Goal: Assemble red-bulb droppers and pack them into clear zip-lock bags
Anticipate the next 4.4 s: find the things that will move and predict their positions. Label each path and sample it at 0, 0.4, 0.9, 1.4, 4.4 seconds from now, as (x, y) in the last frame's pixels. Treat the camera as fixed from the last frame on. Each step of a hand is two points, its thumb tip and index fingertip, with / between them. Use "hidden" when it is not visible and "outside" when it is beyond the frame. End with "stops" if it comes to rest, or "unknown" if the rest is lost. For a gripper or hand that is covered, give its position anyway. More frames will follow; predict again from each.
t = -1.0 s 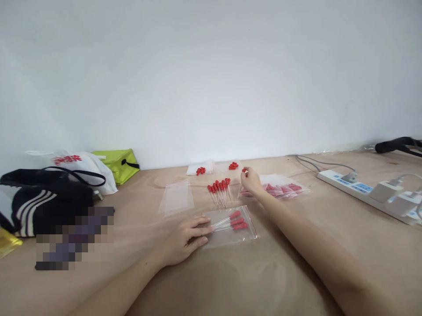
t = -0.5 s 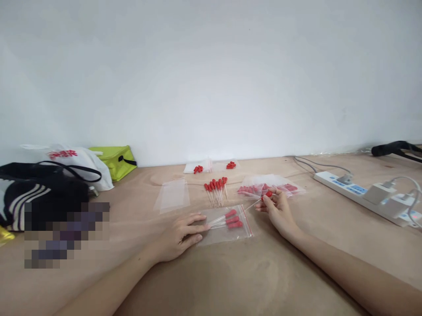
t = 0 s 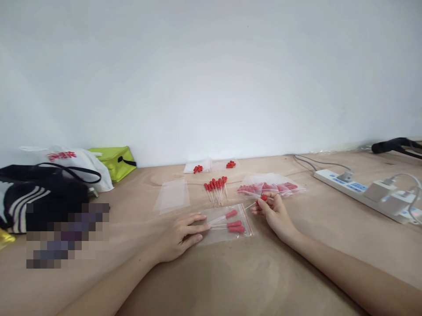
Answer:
red-bulb dropper: (256, 203) (233, 220) (224, 221) (224, 221) hidden
red-bulb dropper: hidden hidden (225, 187) (231, 180) hidden
right hand: (258, 198)/(264, 199) (242, 218)/(240, 221) (237, 190)/(236, 187) (228, 183)/(232, 169) (234, 213)/(234, 217)

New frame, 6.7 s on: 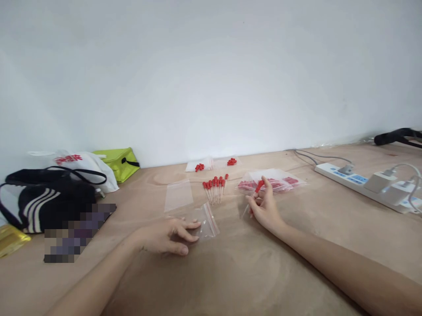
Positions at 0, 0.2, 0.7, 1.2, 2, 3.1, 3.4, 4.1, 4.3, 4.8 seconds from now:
clear zip-lock bag: (196, 225) (211, 219) (215, 219) (218, 219) (216, 219) (216, 218) (217, 218) (222, 216) (223, 215) (225, 218)
red-bulb dropper: (253, 197) (262, 200) (256, 196) (247, 204) (229, 219) (233, 212) (233, 215) (230, 222) stops
left hand: (189, 255)/(202, 245) (215, 242)/(225, 233) unknown
right hand: (247, 198)/(261, 179) (260, 194)/(270, 183) (259, 191)/(264, 185) (257, 193)/(260, 193) (239, 213)/(239, 212) (246, 204)/(247, 205) (243, 206)/(246, 208) (240, 213)/(245, 219) (242, 212)/(253, 228) (230, 179)/(230, 179)

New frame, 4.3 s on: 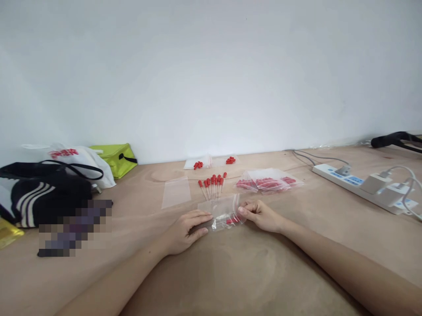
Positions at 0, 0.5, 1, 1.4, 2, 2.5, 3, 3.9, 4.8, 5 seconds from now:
red-bulb dropper: (222, 183) (222, 183) (229, 180) (257, 187) (235, 207) (227, 217) (227, 217) hidden hidden hidden
red-bulb dropper: hidden hidden hidden hidden hidden (220, 187) (219, 185) (247, 198) (226, 216) (226, 216)
right hand: (239, 210)/(250, 226) (228, 178)/(228, 178) (226, 165)/(225, 167) (262, 177)/(263, 173) (240, 204)/(245, 203) (243, 195)/(240, 199) (219, 181)/(221, 184) (257, 188)/(261, 188) (240, 192)/(240, 194) (225, 183)/(224, 182)

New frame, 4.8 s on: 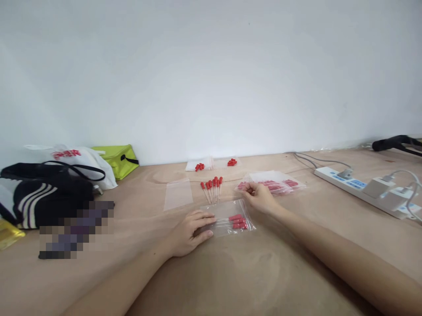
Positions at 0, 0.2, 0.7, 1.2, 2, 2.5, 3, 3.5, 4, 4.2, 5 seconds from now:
red-bulb dropper: (220, 187) (220, 187) (222, 186) (259, 193) (228, 215) (225, 215) (225, 215) hidden hidden hidden hidden
red-bulb dropper: hidden hidden hidden (218, 189) (218, 189) (218, 189) (229, 177) (257, 194) (255, 197) (243, 201) (224, 213)
right hand: (242, 194)/(242, 196) (227, 184)/(226, 184) (223, 177)/(222, 179) (270, 182)/(271, 180) (238, 210)/(235, 217) (222, 182)/(222, 181) (228, 166)/(228, 168) (271, 183)/(274, 186) (263, 187)/(266, 189) (253, 191)/(256, 193) (234, 204)/(235, 210)

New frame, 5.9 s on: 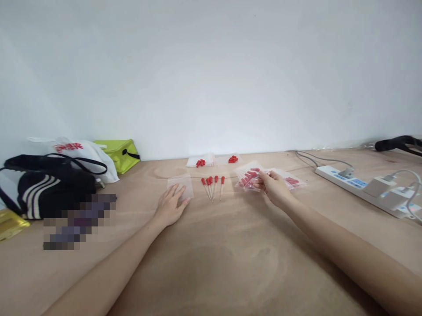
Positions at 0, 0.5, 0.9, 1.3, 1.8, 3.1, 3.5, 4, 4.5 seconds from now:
clear zip-lock bag: (251, 177) (239, 182) stops
clear zip-lock bag: (180, 188) (178, 200) (185, 212) (198, 223) (215, 216) (216, 216) (221, 218) stops
red-bulb dropper: (222, 187) (222, 187) (221, 188) (235, 187) (252, 199) (220, 219) stops
red-bulb dropper: (215, 186) (215, 186) (215, 186) (215, 186) (215, 186) (215, 186) (215, 186) (228, 181) (242, 176)
left hand: (189, 198)/(187, 187) (177, 216)/(182, 208) (179, 217)/(178, 205) (196, 238)/(204, 219) (216, 228)/(220, 213) (205, 230)/(213, 216) (203, 229)/(214, 219) stops
right hand: (258, 170)/(262, 175) (251, 185)/(255, 180) (212, 174)/(213, 170) (235, 176)/(231, 175) (257, 188)/(261, 185) (232, 215)/(237, 224) (233, 189)/(232, 192) unknown

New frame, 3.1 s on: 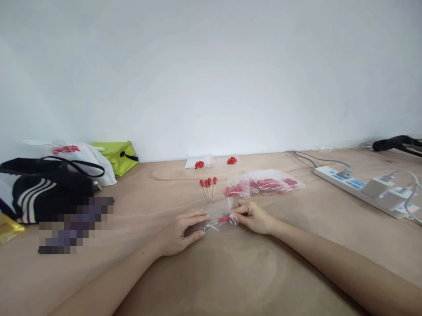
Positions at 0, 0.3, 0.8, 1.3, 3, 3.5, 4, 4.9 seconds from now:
red-bulb dropper: (214, 187) (214, 187) (227, 182) (240, 177) (222, 220) (222, 220) (222, 220) hidden
red-bulb dropper: (210, 189) (210, 189) (210, 189) (210, 189) (209, 187) (230, 190) (259, 195) (224, 219)
right hand: (231, 218)/(235, 227) (232, 190)/(230, 194) unknown

